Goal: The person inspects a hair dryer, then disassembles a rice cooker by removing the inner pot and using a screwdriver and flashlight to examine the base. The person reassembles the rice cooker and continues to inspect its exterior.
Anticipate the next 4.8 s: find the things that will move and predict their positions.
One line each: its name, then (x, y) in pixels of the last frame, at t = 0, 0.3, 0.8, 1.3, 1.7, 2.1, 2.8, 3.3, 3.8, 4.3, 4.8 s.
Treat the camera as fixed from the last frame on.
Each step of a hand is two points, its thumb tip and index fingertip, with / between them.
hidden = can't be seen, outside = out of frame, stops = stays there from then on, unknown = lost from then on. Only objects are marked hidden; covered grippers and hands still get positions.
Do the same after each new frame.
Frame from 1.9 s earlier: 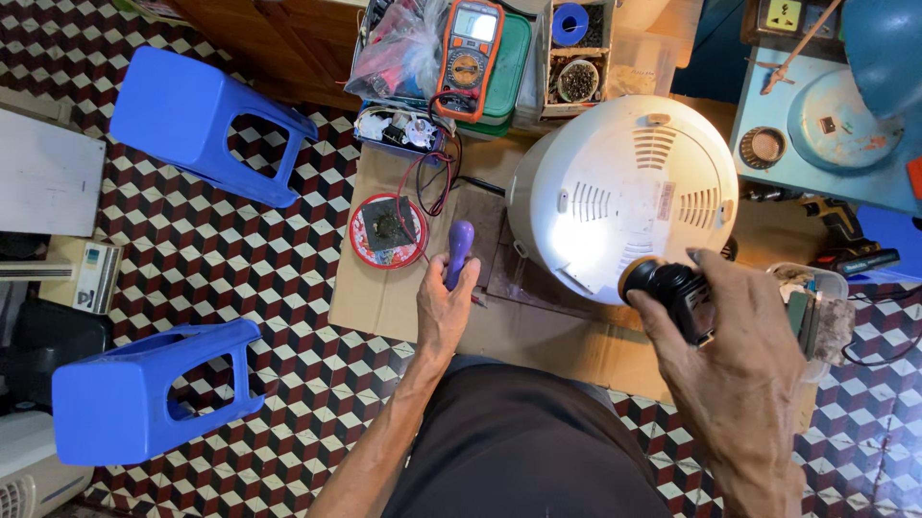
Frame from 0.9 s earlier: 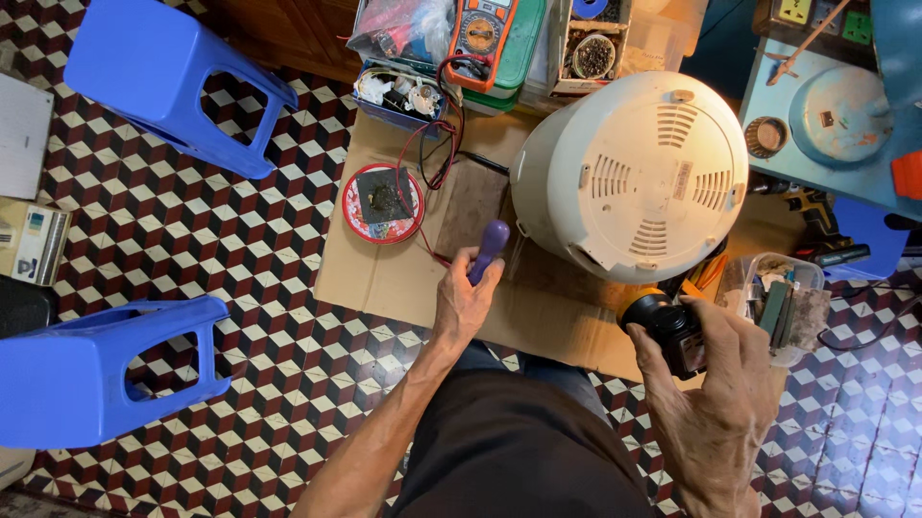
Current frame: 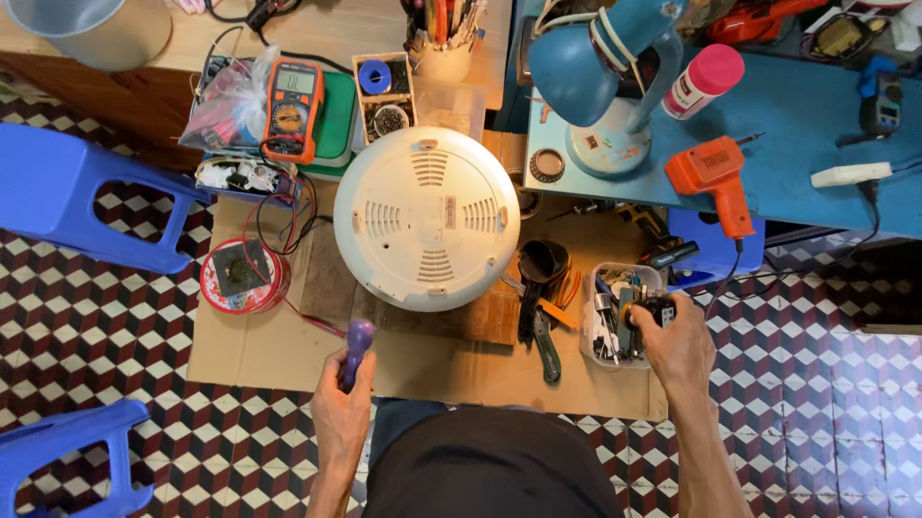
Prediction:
white rice cooker: (426, 219) (426, 219) (426, 219) (426, 219) (426, 219) (426, 219) (426, 219) (426, 219) (426, 219) (448, 236) (451, 242)
black flashlight: (651, 311) (638, 274) (761, 152) (777, 176) (778, 185) stops
purple-handled screwdriver: (354, 355) (399, 400) (460, 381) (490, 369) (577, 364) (621, 322) (619, 331) stops
orange-handled knife: (542, 301) (542, 301) (542, 301) (542, 301) (542, 301) (542, 301) (542, 302) (583, 329) (498, 363) (493, 434) (479, 426)
left hand: (369, 359)/(360, 361) (403, 408)/(393, 391) (451, 399)/(450, 368) (489, 382)/(494, 359) (575, 374)/(585, 361) (471, 382)/(478, 366) (395, 424)/(390, 409) (459, 338)/(460, 314) (367, 243)/(378, 222) (423, 182)/(410, 141) (455, 187)/(438, 141)
right hand: (633, 309)/(664, 299) (621, 281)/(644, 261) (729, 169)/(771, 155) (756, 187)/(798, 169) (581, 377)/(577, 362) (622, 337)/(640, 324) (536, 313)/(544, 301) (581, 351)/(572, 352) (503, 378)/(489, 393) (505, 436)/(501, 422) (488, 428)/(484, 418)

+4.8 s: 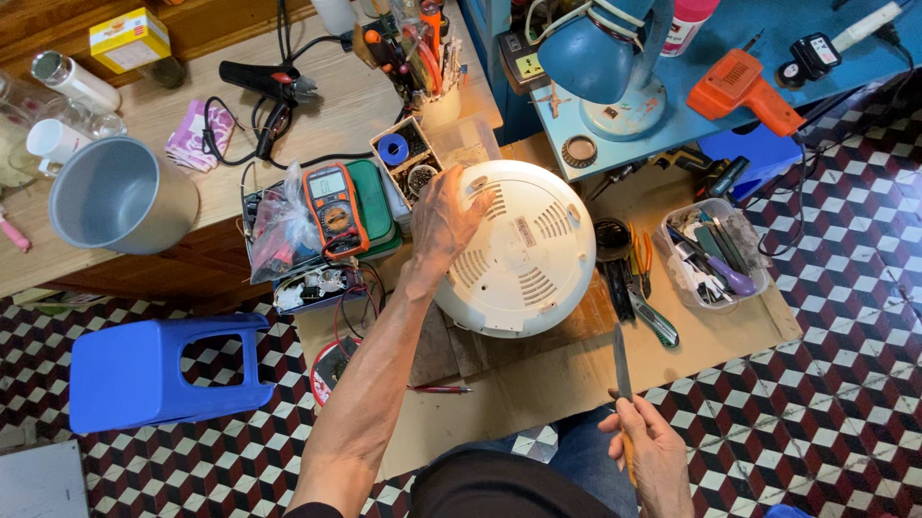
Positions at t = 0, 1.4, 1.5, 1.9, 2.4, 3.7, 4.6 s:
white rice cooker: (509, 249) (457, 288) (456, 289) (460, 292) (432, 317) (474, 297) (498, 287)
orange-handled knife: (625, 401) (535, 255) (541, 262) (543, 268) (515, 261) hidden (589, 268)
left hand: (492, 198)/(457, 166) (396, 265)/(371, 248) (390, 269)/(365, 257) (380, 268)/(365, 263) (327, 349)/(324, 335) (376, 338)/(363, 323) (462, 342)/(405, 311)
right hand: (626, 404)/(614, 399) (531, 278)/(522, 262) (537, 280)/(529, 269) (532, 258)/(522, 270) (505, 259)/(494, 277) (529, 250)/(524, 264) (591, 256)/(586, 270)

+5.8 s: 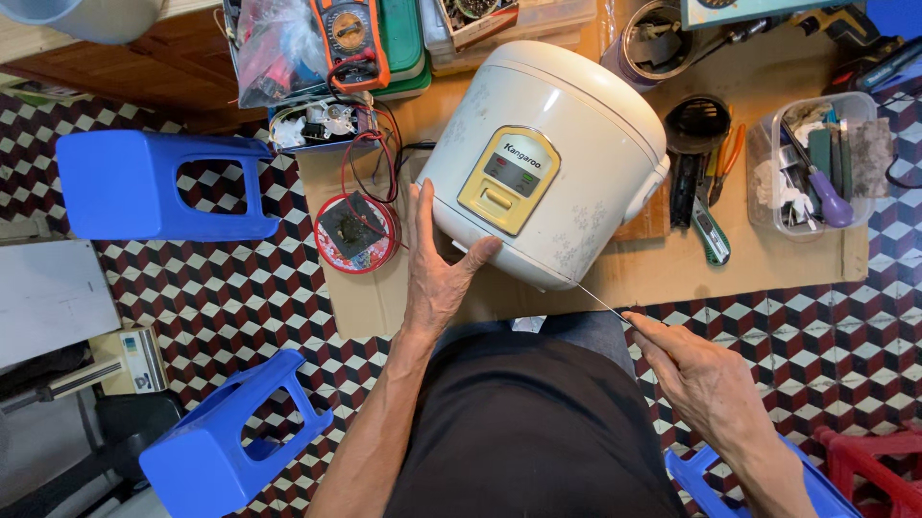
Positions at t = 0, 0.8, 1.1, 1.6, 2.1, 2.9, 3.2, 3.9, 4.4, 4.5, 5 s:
white rice cooker: (542, 164) (543, 168) (546, 168) (544, 168) (545, 168) (541, 164) (534, 156) (577, 163) (618, 173) stops
orange-handled knife: (628, 319) (625, 307) (626, 312) (626, 315) (631, 286) (625, 274) (615, 258) (662, 263) (703, 286) (706, 289) (714, 275)
left hand: (498, 248)/(425, 182) (499, 249)/(424, 184) (501, 249)/(425, 184) (500, 245)/(422, 182) (497, 243)/(420, 183) (497, 245)/(419, 185) (490, 236)/(412, 177) (553, 257)/(465, 203) (617, 283)/(522, 207) (619, 283)/(526, 208) (626, 286)/(534, 210)
right hand: (638, 348)/(628, 312) (655, 351)/(639, 310) (654, 341)/(642, 320) (649, 340)/(632, 308) (644, 303)/(630, 291) (652, 282)/(642, 276) (642, 268)/(623, 257) (668, 278)/(656, 256) (720, 316)/(698, 273) (730, 328)/(705, 279) (729, 306)/(709, 280)

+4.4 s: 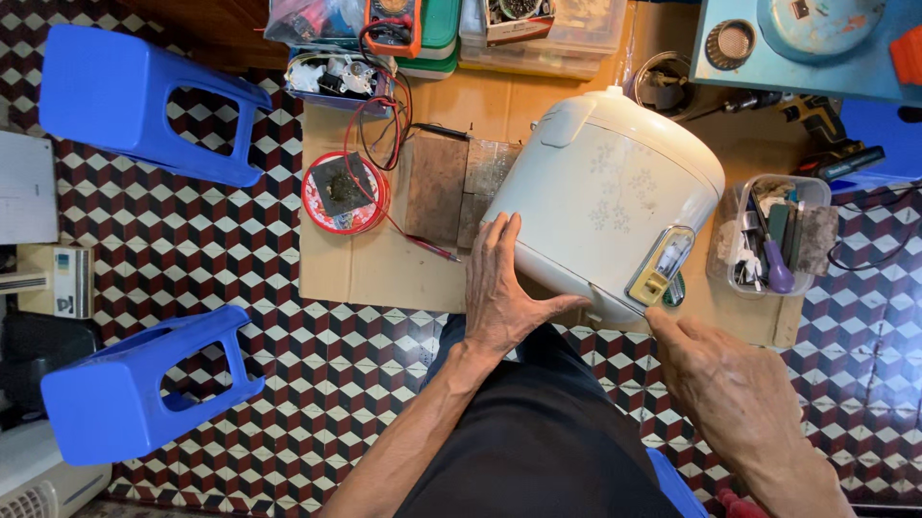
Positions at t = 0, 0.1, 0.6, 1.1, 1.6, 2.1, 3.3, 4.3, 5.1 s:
white rice cooker: (605, 206) (606, 207) (606, 207) (606, 209) (605, 211) (602, 204) (568, 232) (550, 200) (536, 180)
orange-handled knife: (655, 324) (657, 328) (667, 316) (675, 290) (656, 345) (643, 337) (722, 274) (645, 112) (697, 249)
left hand: (581, 306)/(513, 215) (583, 306)/(517, 217) (589, 310)/(523, 221) (593, 311)/(526, 222) (582, 301)/(517, 219) (690, 180)/(686, 110) (488, 196)/(465, 185) (568, 230)/(537, 182) (596, 134)/(537, 57)
right hand: (664, 354)/(654, 312) (670, 366)/(659, 318) (674, 345)/(662, 320) (683, 297)/(675, 291) (649, 359)/(649, 346) (630, 351)/(630, 319) (704, 277)/(696, 279) (664, 91)/(622, 111) (696, 250)/(682, 224)

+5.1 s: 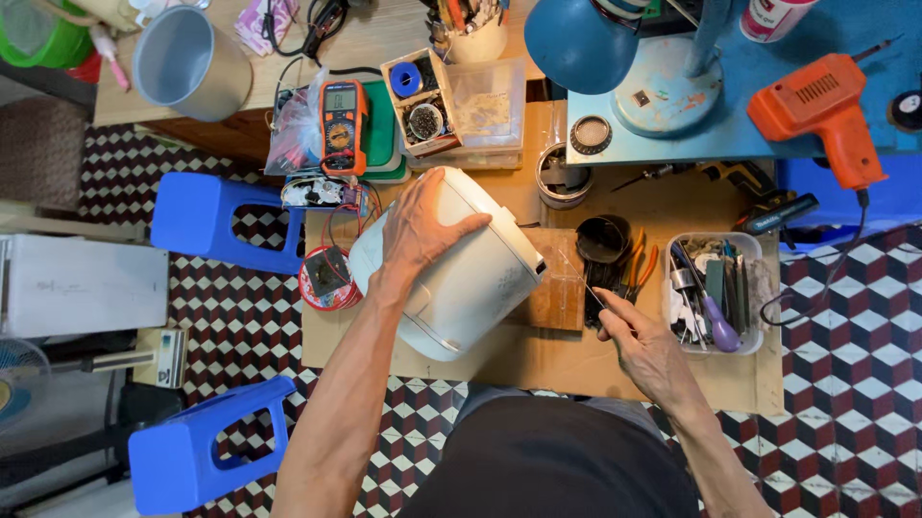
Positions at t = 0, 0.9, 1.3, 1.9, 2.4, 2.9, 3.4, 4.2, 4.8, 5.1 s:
white rice cooker: (447, 263) (423, 253) (420, 256) (455, 263) (480, 274) (497, 287) (499, 287) (446, 255) (397, 239) (400, 241)
orange-handled knife: (614, 315) (558, 279) (544, 267) (572, 266) (601, 261) (634, 276) (633, 289) (585, 250) (502, 199) (489, 205)
left hand: (487, 222)/(437, 167) (416, 178)/(382, 166) (401, 176)/(373, 172) (460, 198)/(400, 181) (508, 230)/(441, 198) (554, 264)/(469, 204) (551, 266)/(469, 205) (449, 301)/(365, 289) (331, 257)/(305, 261) (326, 268)/(313, 273)
right hand: (607, 316)/(601, 291) (559, 288)/(548, 266) (549, 278)/(539, 258) (561, 273)/(553, 248) (611, 282)/(595, 254) (666, 292)/(652, 276) (641, 300)/(646, 305) (583, 260)/(573, 251) (490, 205)/(484, 202) (484, 202)/(477, 215)

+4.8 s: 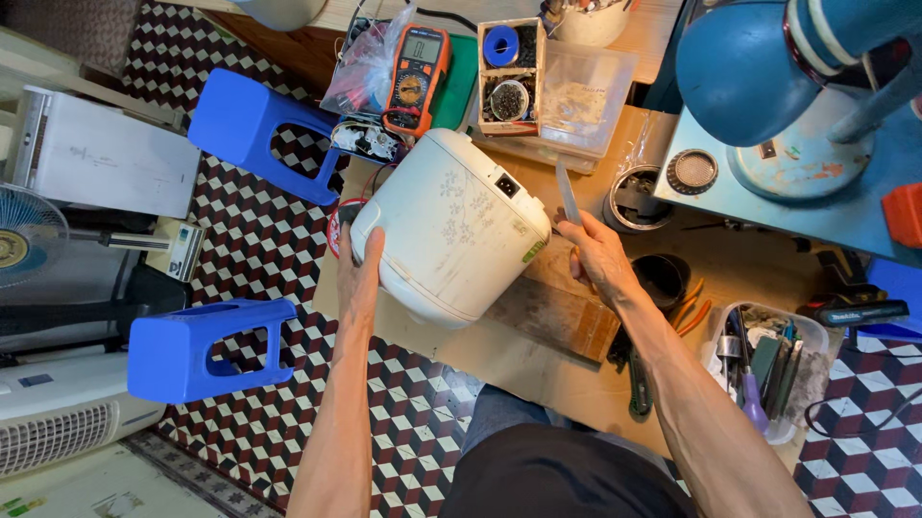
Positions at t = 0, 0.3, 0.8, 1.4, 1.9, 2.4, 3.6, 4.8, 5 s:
white rice cooker: (449, 229) (451, 230) (474, 272) (436, 264) (407, 250) (389, 265) (390, 256) (394, 229) (398, 230)
orange-handled knife: (573, 217) (556, 217) (584, 293) (465, 311) (401, 317) (502, 280) (551, 263) stops
left hand: (377, 234)/(346, 222) (369, 242)/(350, 235) (381, 240)/(384, 235) (326, 230)/(351, 247) (339, 255)/(315, 244) (303, 270)/(291, 254) (320, 254)/(302, 232) (324, 214)/(310, 189) (325, 219)/(311, 194)
right hand: (560, 221)/(551, 212) (553, 215)/(539, 223) (574, 301)/(564, 295) (474, 336)/(462, 297) (413, 334)/(391, 293) (501, 311)/(493, 291) (820, 299)/(839, 275) unknown

